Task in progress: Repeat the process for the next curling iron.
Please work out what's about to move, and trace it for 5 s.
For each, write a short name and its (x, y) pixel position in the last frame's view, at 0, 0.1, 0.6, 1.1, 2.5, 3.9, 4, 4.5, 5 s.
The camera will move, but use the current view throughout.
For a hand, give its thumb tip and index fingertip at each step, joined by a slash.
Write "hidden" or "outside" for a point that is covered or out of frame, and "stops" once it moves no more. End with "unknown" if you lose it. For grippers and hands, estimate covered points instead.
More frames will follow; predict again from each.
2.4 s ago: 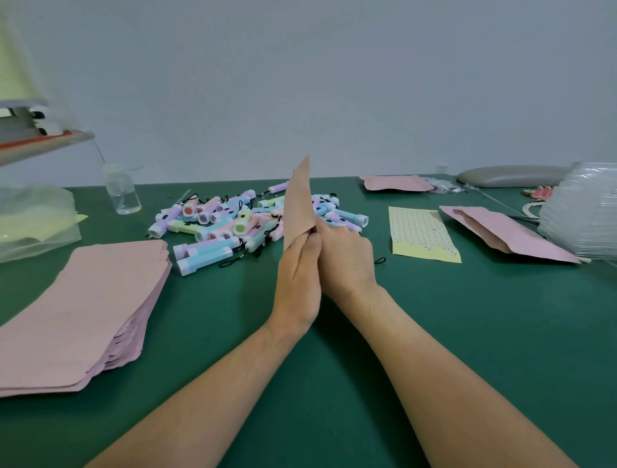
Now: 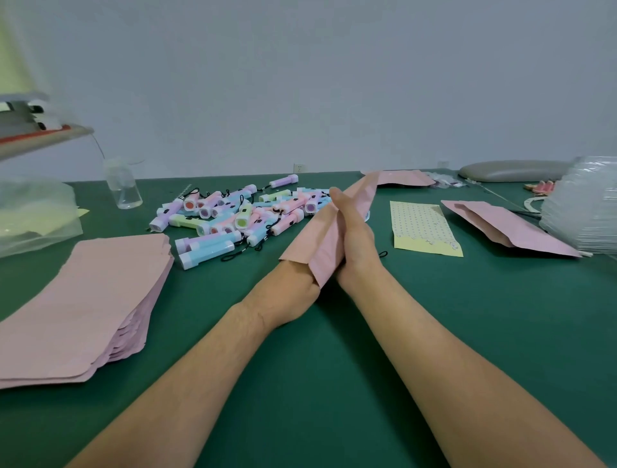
pink foil-lined pouch: (333, 230) (339, 226) (368, 223) (312, 227) (250, 219) stops
pink mini flashlight-shaped device: hidden hidden (317, 247) hidden (333, 234) (322, 276) stops
left hand: (308, 277)/(309, 281) (313, 273)/(329, 245) (296, 229)/(310, 226) (333, 241)/(336, 228) (232, 202)/(271, 214) (235, 202)/(274, 216) stops
right hand: (323, 192)/(325, 211) (340, 187)/(349, 189) (364, 189)/(364, 189) (291, 203)/(293, 214) (337, 209)/(323, 225) (315, 238)/(303, 240) (314, 238)/(304, 234) (326, 229)/(319, 228) (348, 259)/(318, 253)

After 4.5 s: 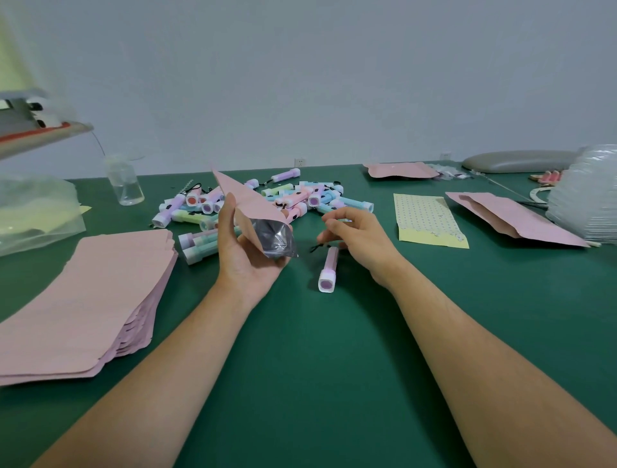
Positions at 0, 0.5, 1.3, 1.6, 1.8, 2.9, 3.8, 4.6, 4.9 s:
pink foil-lined pouch: (255, 214) (255, 215) (247, 212) (249, 213) (249, 213) (235, 207) (244, 207) stops
pink mini flashlight-shaped device: (330, 268) (330, 268) (349, 214) (346, 218) (344, 214) (296, 201) (276, 226) (270, 227) (260, 235)
left hand: (241, 196)/(277, 209) (242, 195)/(277, 208) (230, 197)/(267, 206) (233, 198)/(271, 205) (233, 198)/(270, 205) (209, 198)/(263, 199) (236, 204)/(279, 213) (230, 205)/(268, 204) (232, 203)/(273, 212)
right hand: (331, 222)/(323, 222) (353, 252)/(322, 246) (347, 198)/(346, 207) (347, 188)/(334, 217) (352, 184)/(332, 183) (299, 192)/(291, 180) (270, 229)/(276, 224) (283, 225)/(271, 231) (274, 244)/(254, 238)

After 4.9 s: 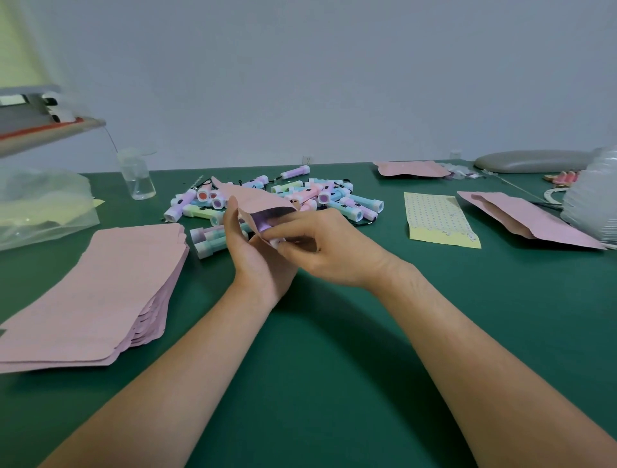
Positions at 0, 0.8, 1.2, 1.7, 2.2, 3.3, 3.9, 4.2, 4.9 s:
pink foil-lined pouch: (254, 205) (260, 205) (265, 207) (289, 202) (296, 206) (339, 192) (330, 245) (331, 267) (327, 280)
pink mini flashlight-shaped device: (273, 231) (291, 223) (300, 221) hidden hidden hidden hidden hidden hidden
left hand: (245, 198)/(285, 208) (246, 196)/(292, 204) (250, 197)/(296, 203) (287, 199)/(328, 207) (282, 209)/(318, 203) (255, 196)/(266, 236) (338, 267)/(330, 243) (311, 219)/(312, 240) (320, 223)/(306, 205)
right hand: (286, 240)/(266, 233) (306, 232)/(290, 223) (303, 221)/(299, 223) (303, 232)/(294, 239) (290, 252)/(293, 240) (394, 158)/(388, 176) (374, 206)/(367, 219) (360, 217)/(360, 230) (351, 224)/(359, 241)

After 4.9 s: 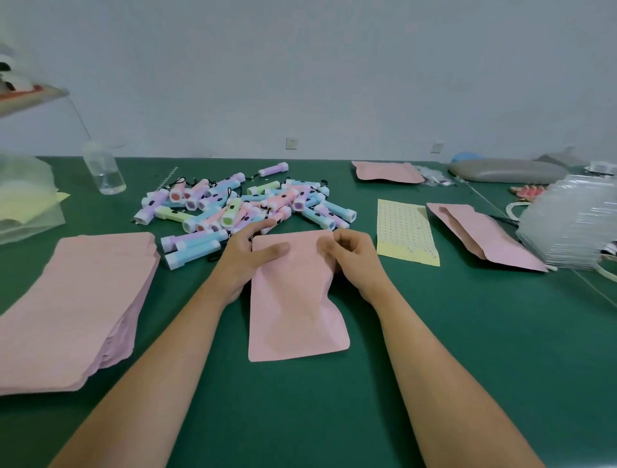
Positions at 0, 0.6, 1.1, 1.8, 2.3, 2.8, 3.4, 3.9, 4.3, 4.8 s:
pink foil-lined pouch: (294, 295) (289, 299) (290, 301) (282, 288) (289, 295) (293, 304) (307, 296) (305, 302) (305, 299) (307, 293)
left hand: (289, 242)/(278, 219) (284, 241)/(277, 222) (297, 248)/(291, 233) (280, 234)/(269, 217) (288, 240)/(278, 225) (290, 247)/(282, 234) (288, 243)/(282, 230) (291, 248)/(284, 233) (289, 242)/(283, 229) (288, 236)/(278, 221)
right hand: (320, 241)/(328, 256) (311, 247)/(310, 257) (308, 246)/(316, 226) (316, 299)/(307, 275) (316, 244)/(314, 254) (311, 255)/(328, 267) (431, 248)/(422, 257) (417, 249)/(417, 256) (425, 240)/(425, 250) (373, 224)/(365, 232)

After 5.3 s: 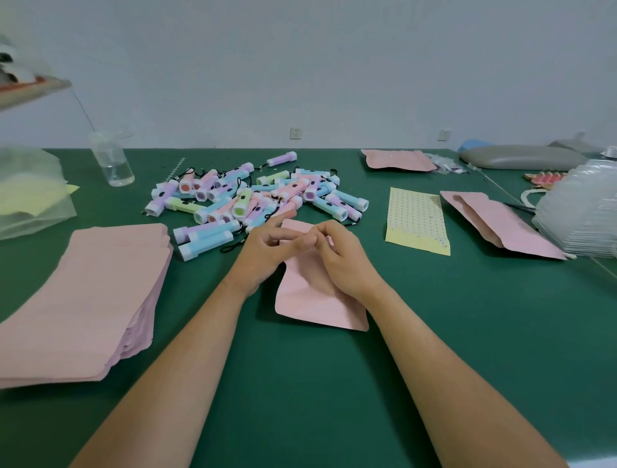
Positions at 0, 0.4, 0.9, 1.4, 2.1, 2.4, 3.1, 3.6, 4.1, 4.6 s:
pink foil-lined pouch: (318, 282) (323, 287) (324, 288) (328, 292) (318, 286) (319, 286) (282, 220) (286, 210) (480, 189) (505, 220)
small round sticker: (312, 233) (310, 234) (308, 235) (313, 238) hidden hidden (279, 209) (287, 191) hidden hidden
left hand: (313, 238)/(314, 231) (312, 237)/(315, 236) (302, 226)/(312, 234) (306, 237)/(313, 236) (304, 248)/(293, 215) (304, 246)/(291, 214) (240, 203)/(245, 201) (253, 208)/(244, 194) (297, 231)/(297, 221) (297, 238)/(302, 228)
right hand: (315, 234)/(309, 243) (321, 230)/(315, 240) (319, 230)/(310, 239) (315, 239)/(316, 243) (331, 271)/(334, 274) (326, 273)/(334, 243) (308, 280)/(309, 271) (314, 232)/(316, 246) (492, 219)/(478, 222) (514, 228)/(511, 228)

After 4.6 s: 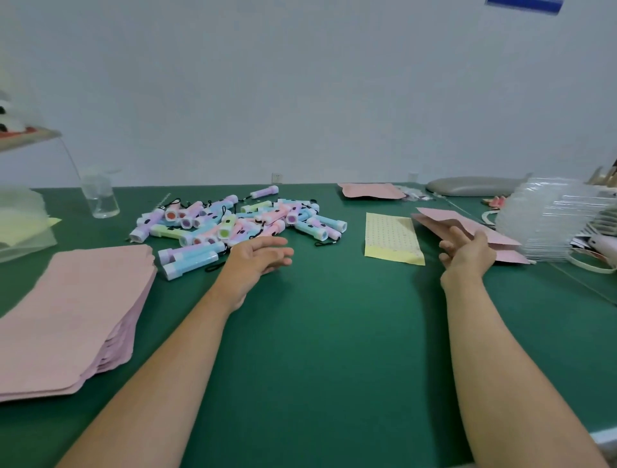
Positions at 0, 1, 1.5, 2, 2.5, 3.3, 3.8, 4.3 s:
pink foil-lined pouch: (69, 315) (69, 315) (69, 315) (44, 315) (194, 202) (249, 244) (311, 223) (302, 238)
lilac mini flashlight-shaped device: (328, 231) (328, 231) (321, 228) (328, 241) (315, 254) (326, 245) hidden hidden
left hand: (281, 253)/(285, 244) (255, 240)/(272, 242) (203, 246)/(179, 222) (156, 280)/(127, 244) (185, 191)/(199, 154) (188, 256)/(198, 228) (289, 245)/(297, 236) (298, 261)/(306, 258)
right hand: (476, 235)/(474, 237) (292, 259)/(302, 244) (338, 259)/(325, 257) (341, 221)/(344, 215) (316, 236)/(313, 230) (278, 268)/(278, 277) (294, 232)/(301, 245) (289, 239)/(310, 252)

